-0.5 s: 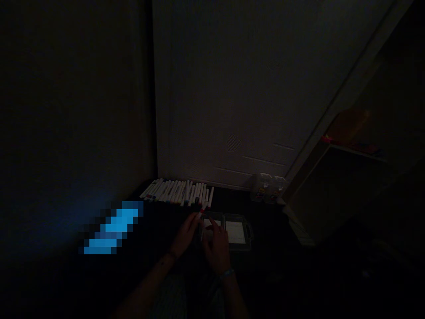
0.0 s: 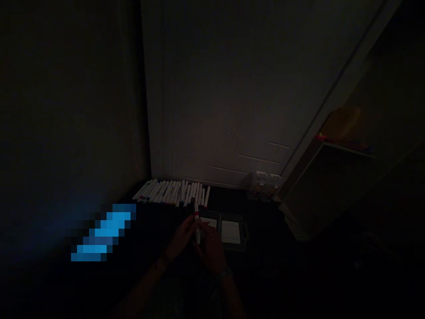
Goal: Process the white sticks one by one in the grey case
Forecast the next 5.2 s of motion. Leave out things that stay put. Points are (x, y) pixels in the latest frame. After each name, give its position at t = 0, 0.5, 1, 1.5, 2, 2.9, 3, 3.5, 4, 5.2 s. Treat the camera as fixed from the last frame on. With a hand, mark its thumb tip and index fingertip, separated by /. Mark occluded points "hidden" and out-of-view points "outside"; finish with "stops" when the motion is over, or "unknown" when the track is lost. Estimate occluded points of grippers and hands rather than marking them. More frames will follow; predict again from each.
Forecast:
white marker with red band: (197, 222) (198, 222) (206, 222) (204, 222) (200, 225) (200, 226) (199, 226) (200, 226) (198, 225) (207, 220)
right hand: (197, 243)/(200, 223) (199, 242)/(200, 224) (209, 234)/(204, 227) (208, 235)/(203, 227) (202, 240)/(198, 232) (197, 244)/(196, 234) (197, 245)/(196, 233) (197, 245)/(196, 234) (196, 246)/(196, 232) (202, 241)/(203, 228)

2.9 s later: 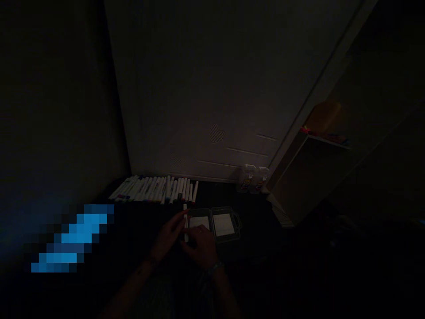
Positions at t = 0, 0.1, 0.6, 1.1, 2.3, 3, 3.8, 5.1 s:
white marker with red band: (186, 223) (186, 223) (186, 224) (184, 223) (194, 217) (193, 220) (179, 220) (199, 212)
right hand: (184, 243)/(182, 231) (183, 243)/(182, 231) (183, 243)/(182, 232) (182, 244)/(182, 230) (189, 238)/(190, 225) (190, 239)/(187, 233) (192, 231)/(186, 226) (214, 220)/(209, 212)

